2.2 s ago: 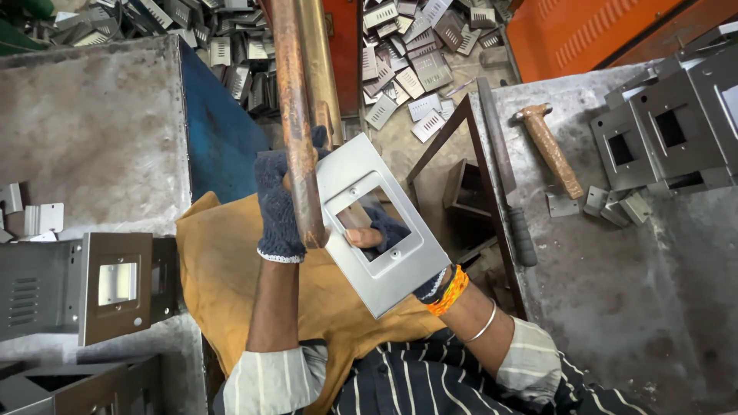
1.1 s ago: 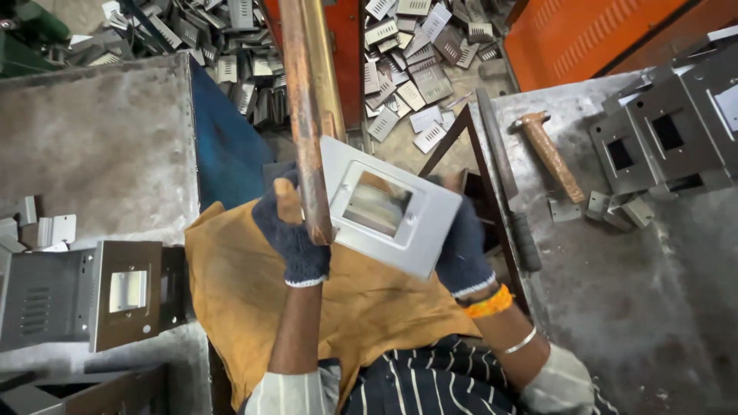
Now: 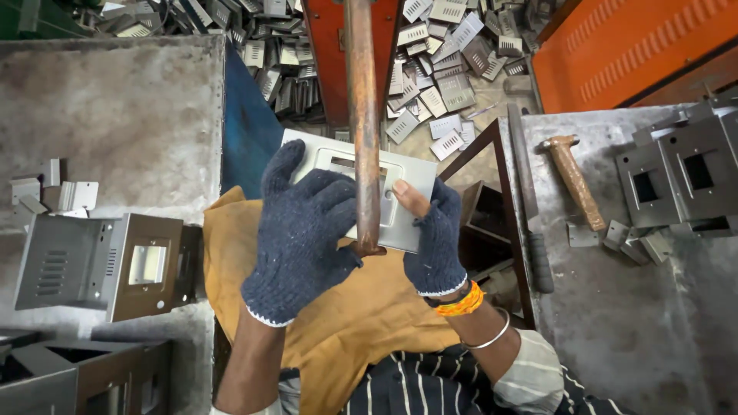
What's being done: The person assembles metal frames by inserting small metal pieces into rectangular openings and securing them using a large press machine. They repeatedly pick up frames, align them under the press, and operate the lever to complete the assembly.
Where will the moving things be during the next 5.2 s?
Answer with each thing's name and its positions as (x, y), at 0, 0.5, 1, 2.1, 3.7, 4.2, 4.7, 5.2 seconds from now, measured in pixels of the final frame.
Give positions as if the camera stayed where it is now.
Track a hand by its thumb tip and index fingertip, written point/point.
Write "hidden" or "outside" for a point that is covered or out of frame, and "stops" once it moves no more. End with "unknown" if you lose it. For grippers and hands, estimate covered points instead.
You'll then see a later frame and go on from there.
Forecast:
grey metal frame with rectangular opening: (360, 191) (365, 188) (380, 185) (75, 253) hidden (83, 255) stops
grey metal frame with rectangular opening: hidden hidden hidden hidden outside (426, 264) (390, 203) (330, 200)
left hand: (365, 251)/(372, 211) (366, 240)/(319, 167) (366, 244)/(293, 165) (41, 293)/(42, 291) unknown
right hand: (405, 189)/(393, 181) (414, 184)/(402, 172) (426, 188)/(409, 175) (306, 327)/(301, 276) outside (474, 210)/(463, 208) (473, 216)/(456, 208) (616, 229)/(652, 228)

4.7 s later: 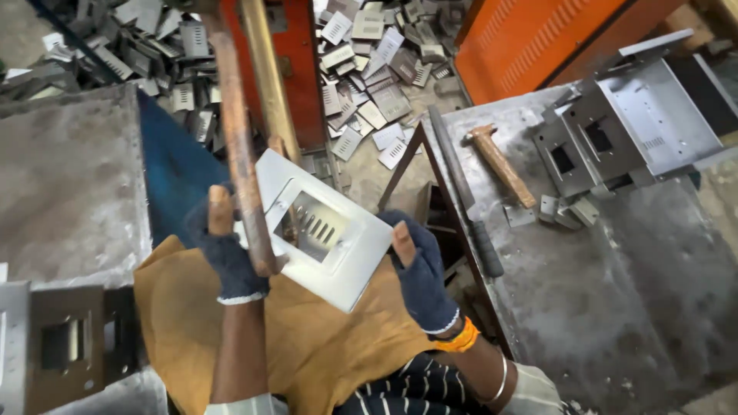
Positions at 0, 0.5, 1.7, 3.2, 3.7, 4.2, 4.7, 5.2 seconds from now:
grey metal frame with rectangular opening: (314, 228) (272, 234) (306, 224) (327, 270) (312, 253) (332, 248) (344, 247) (346, 250)
small bent metal plate: hidden hidden (533, 202) (331, 284) (318, 260) (328, 254) (339, 247) (332, 247)
bunch of small metal plates: (559, 212) (563, 205) (507, 234) stops
left hand: (219, 197)/(233, 216) (223, 208)/(194, 177) (310, 164)/(294, 153) (249, 209)/(270, 226) (228, 181)/(258, 198) (254, 177)/(278, 204) (271, 183)/(281, 213) (277, 191)/(288, 211)
right hand: (398, 224)/(383, 219) (548, 205)/(577, 198) (549, 207)/(541, 208) (335, 282)/(318, 255) (373, 233)/(349, 228) (351, 239)/(324, 243) (355, 259)/(338, 249) (333, 262)/(321, 254)

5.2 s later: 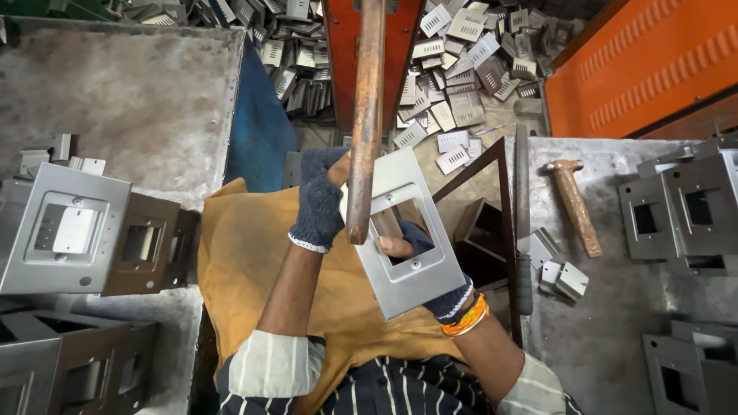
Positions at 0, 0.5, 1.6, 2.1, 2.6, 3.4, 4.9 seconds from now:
grey metal frame with rectangular opening: (400, 233) (404, 232) (402, 239) (401, 244) (411, 206) (388, 200) (426, 219)
left hand: (356, 155)/(357, 178) (355, 152)/(359, 175) (349, 158)/(363, 172) (348, 175)/(348, 179) (302, 183)/(324, 162) (367, 256)/(381, 220) (274, 213)/(297, 145)
right hand: (384, 240)/(372, 229) (382, 239)/(374, 240) (379, 248)/(367, 226) (377, 257)/(367, 245) (474, 222)/(440, 205) (412, 199)/(404, 192) (468, 214)/(449, 198)

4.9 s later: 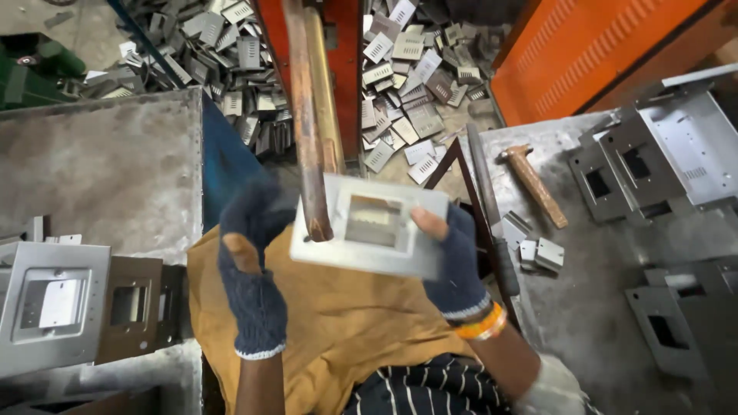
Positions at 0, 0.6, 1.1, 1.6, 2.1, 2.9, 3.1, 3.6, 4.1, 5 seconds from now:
grey metal frame with rectangular opening: (371, 224) (253, 292) outside outside outside hidden hidden hidden hidden hidden
grey metal frame with rectangular opening: (695, 144) (695, 144) (695, 144) (695, 144) (695, 144) (715, 151) (713, 143) outside (591, 164) (257, 264)
left hand: (233, 249)/(250, 185) (195, 256)/(200, 297) outside outside (151, 232)/(122, 240) (472, 216)/(477, 223) (471, 214)/(477, 220) (447, 189)/(453, 190) (455, 209)/(460, 183) (248, 217)/(254, 209)
right hand: (418, 213)/(401, 202) (310, 322)/(318, 291) (301, 320)/(297, 291) (264, 325)/(259, 306) (296, 299)/(295, 283) (614, 135)/(640, 124) (610, 108)/(624, 114) outside (600, 135)/(592, 144) (363, 188)/(347, 196)

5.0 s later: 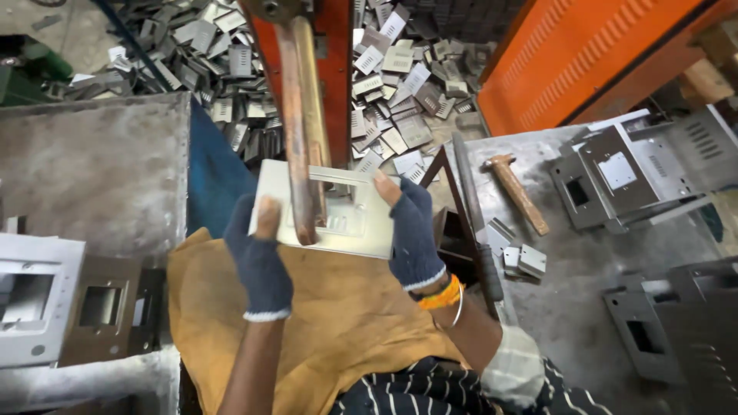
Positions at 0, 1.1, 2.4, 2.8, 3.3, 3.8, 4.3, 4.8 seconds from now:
grey metal frame with rectangular opening: (329, 209) (351, 213) (352, 212) (355, 215) (378, 213) (371, 227) (387, 223) (387, 230)
small bent metal plate: hidden hidden (532, 212) (476, 215) (450, 198) (346, 241) (355, 234) (356, 240)
left hand: (261, 206)/(266, 200) (283, 180)/(271, 172) (280, 184)/(266, 176) (253, 178)/(283, 169) (315, 194)/(288, 175) (305, 177)/(299, 178) (325, 182)/(320, 188) (326, 187)/(322, 198)
right hand: (379, 182)/(362, 191) (519, 229)/(531, 217) (525, 218)/(525, 212) (480, 211)/(484, 210) (455, 196)/(449, 196) (362, 240)/(344, 233) (356, 252)/(341, 246) (353, 253)/(346, 243)

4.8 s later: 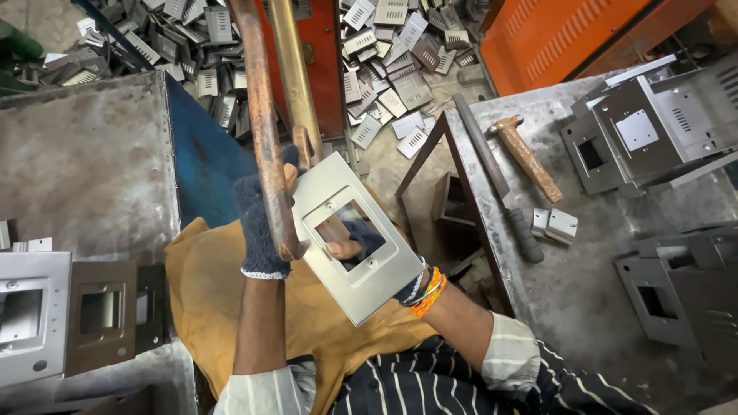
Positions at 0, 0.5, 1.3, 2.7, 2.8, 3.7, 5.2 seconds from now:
grey metal frame with rectangular opening: (349, 236) (348, 237) (357, 236) (302, 206) (303, 205) (297, 203) (327, 205)
left hand: (296, 176)/(294, 188) (298, 195)/(287, 194) (294, 192)/(282, 183) (336, 268)/(311, 221) (335, 265)/(311, 219) (306, 266)/(308, 226) (209, 275)/(227, 187)
right hand: (330, 248)/(323, 236) (327, 251)/(313, 233) (333, 251)/(321, 239) (345, 198)/(332, 189) (346, 200)/(336, 191) (339, 196)/(326, 193) (379, 192)/(364, 189)

